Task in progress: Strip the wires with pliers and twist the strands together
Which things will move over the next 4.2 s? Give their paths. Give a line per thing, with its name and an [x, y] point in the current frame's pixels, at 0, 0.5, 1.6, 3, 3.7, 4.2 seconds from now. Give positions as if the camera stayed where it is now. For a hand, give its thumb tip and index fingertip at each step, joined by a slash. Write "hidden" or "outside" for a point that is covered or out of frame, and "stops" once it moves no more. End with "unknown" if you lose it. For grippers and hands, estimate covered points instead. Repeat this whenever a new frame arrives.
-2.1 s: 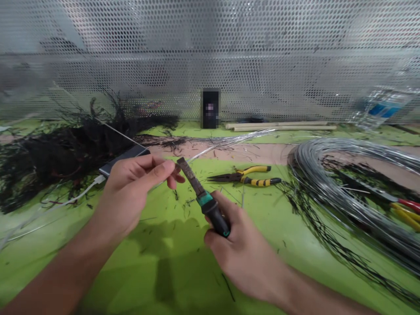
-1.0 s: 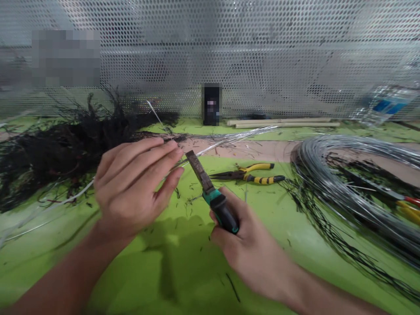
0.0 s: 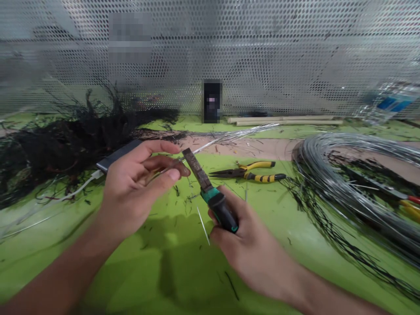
left hand: [181, 169]/[178, 152] [182, 166]/[184, 158] [168, 160]/[163, 153] [176, 163]/[181, 150] [182, 172]/[180, 155] [178, 169]/[190, 161]

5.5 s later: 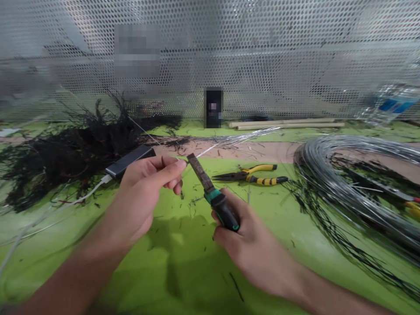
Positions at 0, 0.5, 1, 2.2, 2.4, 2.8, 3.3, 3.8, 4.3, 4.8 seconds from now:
left hand: [189, 162]/[175, 183] [184, 169]/[196, 166] [180, 170]/[191, 162] [181, 170]/[191, 166] [183, 169]/[190, 169] [185, 168]/[186, 168] [190, 166]/[184, 167] [195, 161]/[185, 178] [185, 161]/[181, 179] [182, 173]/[198, 169]
right hand: [214, 232]/[216, 219] [215, 233]/[216, 216] [215, 236]/[215, 219] [216, 236]/[216, 221] [216, 234]/[214, 218] [215, 236]/[211, 215] [213, 234]/[210, 211] [214, 234]/[214, 219] [213, 237]/[211, 216] [217, 234]/[219, 218]

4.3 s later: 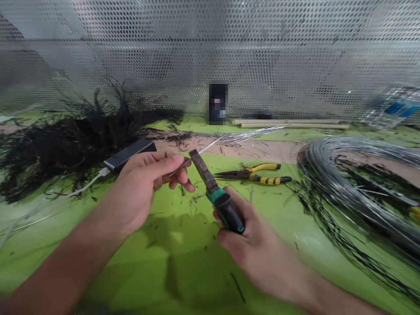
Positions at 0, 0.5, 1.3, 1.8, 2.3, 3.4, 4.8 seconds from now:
green and black pliers: [216, 193] [219, 189] [221, 189] [227, 184] [224, 188] [219, 192] [214, 192]
left hand: [188, 155]/[184, 174] [185, 168]/[203, 164] [187, 158]/[192, 146] [173, 169]/[175, 162] [186, 166]/[195, 151] [187, 167]/[190, 150] [189, 158]/[188, 170]
right hand: [215, 236]/[213, 214] [219, 233]/[221, 217] [219, 233]/[217, 214] [224, 226]/[227, 212] [222, 232]/[225, 219] [218, 237]/[218, 221] [215, 235]/[213, 216]

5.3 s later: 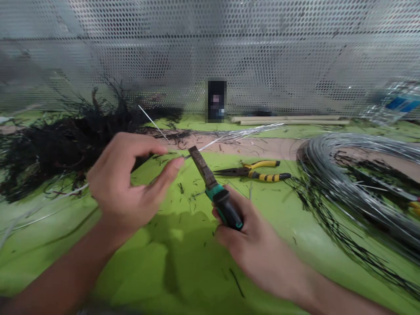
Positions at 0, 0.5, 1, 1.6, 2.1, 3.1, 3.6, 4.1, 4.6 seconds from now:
green and black pliers: [215, 190] [216, 188] [215, 191] [214, 191] [214, 192] [218, 181] [216, 191] stops
left hand: [177, 159]/[172, 151] [182, 164]/[189, 160] [181, 163]/[180, 150] [180, 166]/[185, 148] [182, 166]/[188, 165] [184, 175]/[185, 174] [177, 170]/[190, 152] [183, 164]/[175, 142] [184, 167]/[184, 145]
right hand: [215, 234]/[213, 215] [215, 229]/[216, 214] [215, 234]/[211, 216] [215, 234]/[217, 218] [215, 234]/[215, 218] [218, 223]/[220, 211] [216, 234]/[213, 213] [216, 236]/[215, 217] [217, 238]/[213, 216]

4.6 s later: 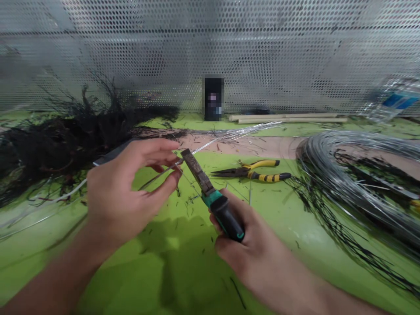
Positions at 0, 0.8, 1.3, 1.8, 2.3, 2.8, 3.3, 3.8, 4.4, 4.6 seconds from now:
left hand: [179, 170]/[179, 146] [178, 164]/[182, 158] [182, 157]/[181, 169] [170, 150]/[171, 161] [175, 164]/[179, 154] [172, 164]/[179, 158] [176, 163]/[175, 149] [177, 166]/[180, 159] [183, 165]/[183, 169] [181, 164]/[181, 175]

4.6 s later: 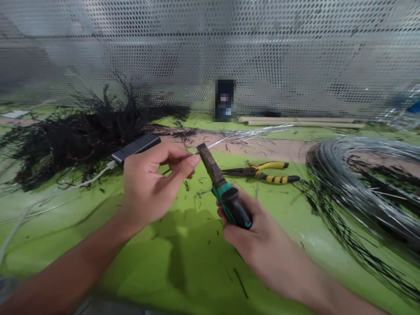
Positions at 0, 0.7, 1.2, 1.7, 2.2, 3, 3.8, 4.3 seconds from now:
left hand: [195, 157]/[194, 167] [191, 164]/[204, 153] [188, 164]/[198, 155] [193, 157]/[194, 144] [188, 164]/[196, 148] [193, 158]/[196, 157] [186, 169]/[187, 165] [186, 160]/[198, 159]
right hand: [221, 232]/[220, 213] [223, 222]/[226, 210] [221, 229]/[223, 215] [223, 231]/[222, 213] [222, 228]/[224, 214] [223, 230]/[225, 215] [224, 225]/[226, 212] [223, 230]/[223, 215]

